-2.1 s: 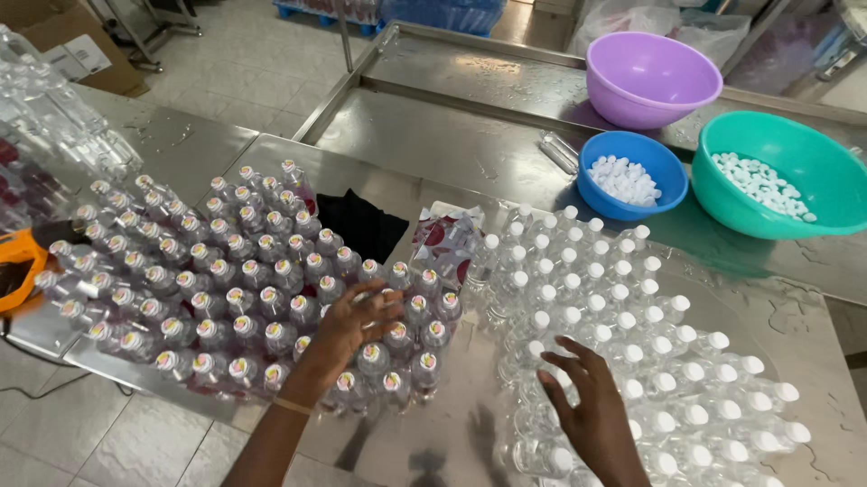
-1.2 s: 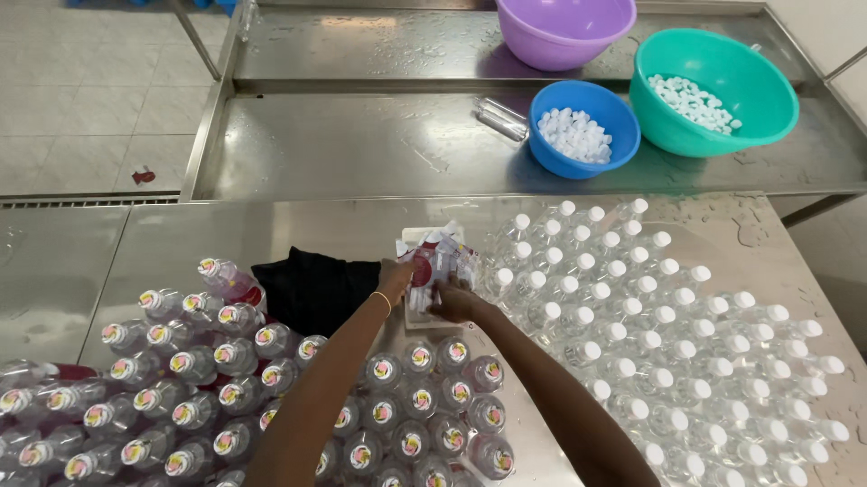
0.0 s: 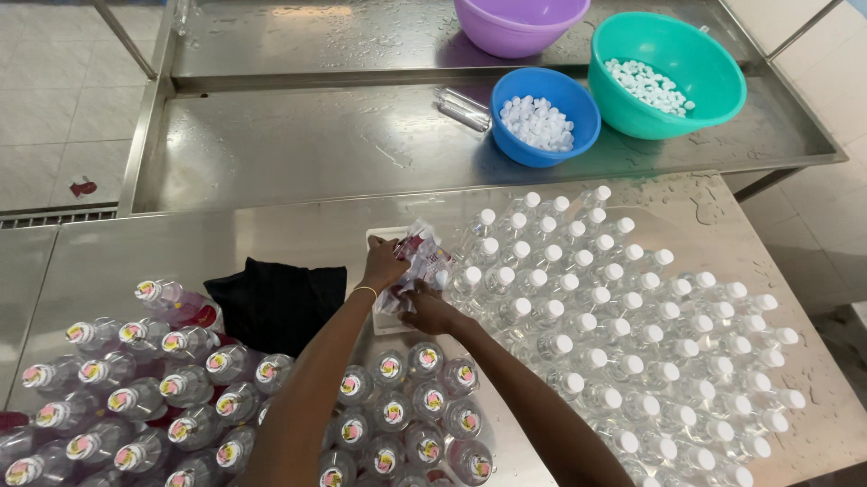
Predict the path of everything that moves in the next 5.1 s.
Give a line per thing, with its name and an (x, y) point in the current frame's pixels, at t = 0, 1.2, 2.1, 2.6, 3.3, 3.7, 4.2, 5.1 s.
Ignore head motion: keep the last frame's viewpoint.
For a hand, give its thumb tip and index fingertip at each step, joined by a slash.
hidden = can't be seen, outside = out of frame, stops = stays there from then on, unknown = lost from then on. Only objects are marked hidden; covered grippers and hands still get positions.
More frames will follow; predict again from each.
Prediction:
stack of maroon and clear bottle labels: (420, 261) (342, 236) outside outside outside stops
white rectangular plastic tray: (404, 281) (400, 279) (376, 284) (374, 284) (417, 471) (412, 453) stops
pile of black and silver cap seals: hidden (401, 285) (385, 284) (383, 279) (428, 463) stops
checkered cap seal sleeve: hidden hidden hidden hidden hidden hidden (395, 474) (464, 442)
left hand: (414, 267)/(408, 254) (332, 232)/(323, 214) outside outside outside/(327, 461) outside/(314, 467) outside/(357, 454) (466, 462)/(446, 449)
right hand: (391, 323)/(390, 301) (399, 297)/(405, 276) (410, 287)/(420, 275) (430, 269)/(420, 267) (461, 438)/(445, 400) (428, 453)/(402, 435) outside (485, 454)/(473, 424)

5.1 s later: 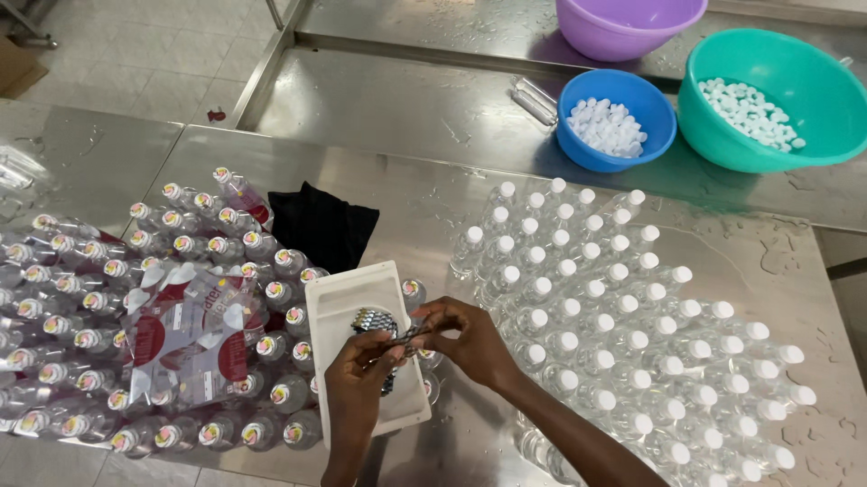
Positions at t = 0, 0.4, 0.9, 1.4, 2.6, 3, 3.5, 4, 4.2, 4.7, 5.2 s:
checkered cap seal sleeve: (404, 338) (457, 273) (410, 309) (501, 201) (494, 203) hidden hidden hidden hidden hidden hidden
checkered cap seal sleeve: hidden hidden hidden (366, 312) (387, 314) (425, 298) (563, 180) (573, 173) (566, 175) (566, 186) (564, 185)
left hand: (402, 357)/(390, 343) (378, 353)/(368, 339) (401, 325)/(404, 312) (350, 326)/(350, 317) (371, 330)/(373, 320) (415, 311)/(422, 300) (367, 340)/(373, 331) (361, 349)/(366, 341) (367, 348)/(369, 337) (369, 344)/(371, 332) (383, 340)/(386, 327)
right hand: (414, 349)/(414, 324) (472, 274)/(472, 258) (417, 309)/(416, 292) (501, 208)/(508, 198) (489, 200)/(497, 195) (428, 298)/(434, 281) (556, 182)/(564, 178) (574, 166)/(570, 160) (566, 169)/(558, 169) (555, 197)/(559, 185) (552, 200)/(551, 183)

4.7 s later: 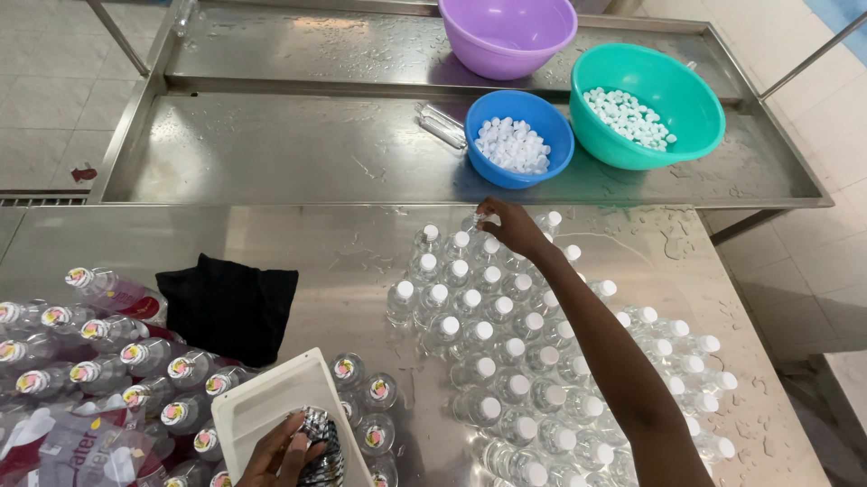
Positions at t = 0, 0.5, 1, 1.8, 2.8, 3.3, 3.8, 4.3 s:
checkered cap seal sleeve: hidden (323, 420) (364, 391) (386, 396) (459, 230) (461, 230) (456, 228) (463, 238)
left hand: (303, 446)/(303, 427) (317, 441)/(318, 422) (354, 414)/(342, 387) (382, 413)/(363, 386) (301, 456)/(280, 439) (296, 455)/(278, 438) (288, 461)/(270, 444) (289, 463)/(270, 444)
right hand: (474, 233)/(475, 220) (472, 236)/(468, 218) (431, 308)/(417, 296) (396, 400)/(397, 373) (460, 228)/(454, 223) (462, 225)/(455, 223) (463, 225)/(454, 220) (455, 254)/(457, 235)

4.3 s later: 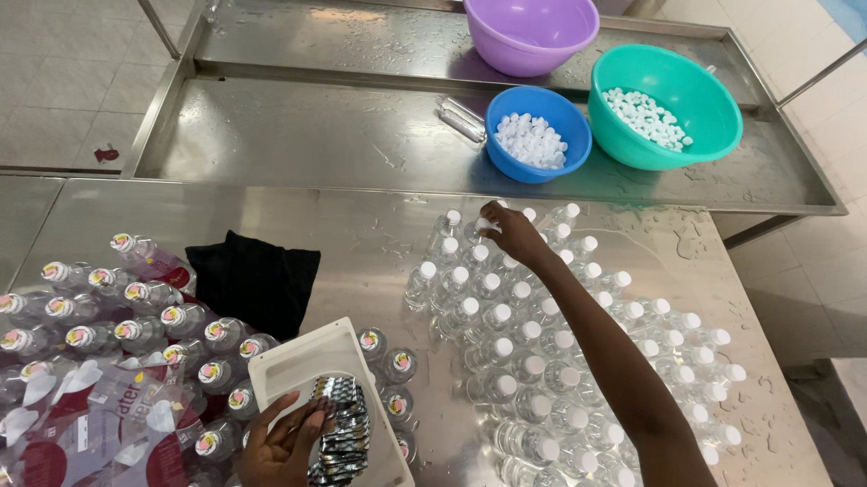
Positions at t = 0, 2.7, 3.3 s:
left hand: (319, 423)/(301, 405) (333, 453)/(326, 425) (417, 394)/(408, 376)
right hand: (476, 239)/(480, 222) (526, 229)/(535, 206) (428, 389)/(425, 366)

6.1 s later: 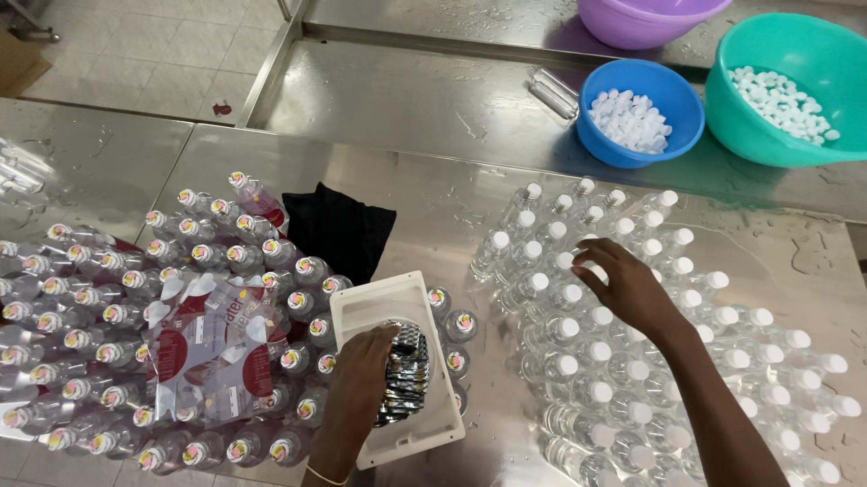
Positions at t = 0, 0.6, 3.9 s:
checkered cap seal sleeve: (405, 335) (399, 329) (680, 193)
right hand: (576, 279)/(575, 270) (420, 349)/(423, 347) (668, 203)/(689, 184)

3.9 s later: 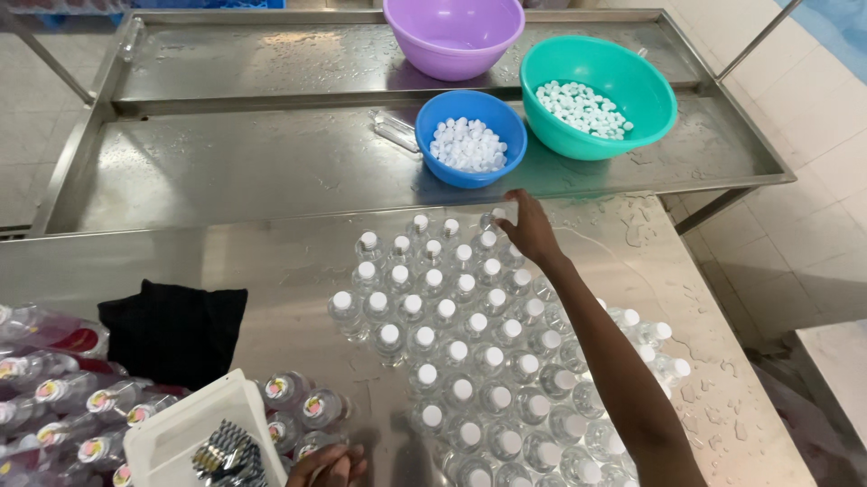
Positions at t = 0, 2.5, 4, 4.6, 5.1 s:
checkered cap seal sleeve: hidden hidden (224, 430) (209, 468) (272, 481)
right hand: (491, 228)/(504, 206) (482, 255)/(481, 238) (419, 309)/(414, 287) (217, 479)/(214, 452) outside/(271, 483)

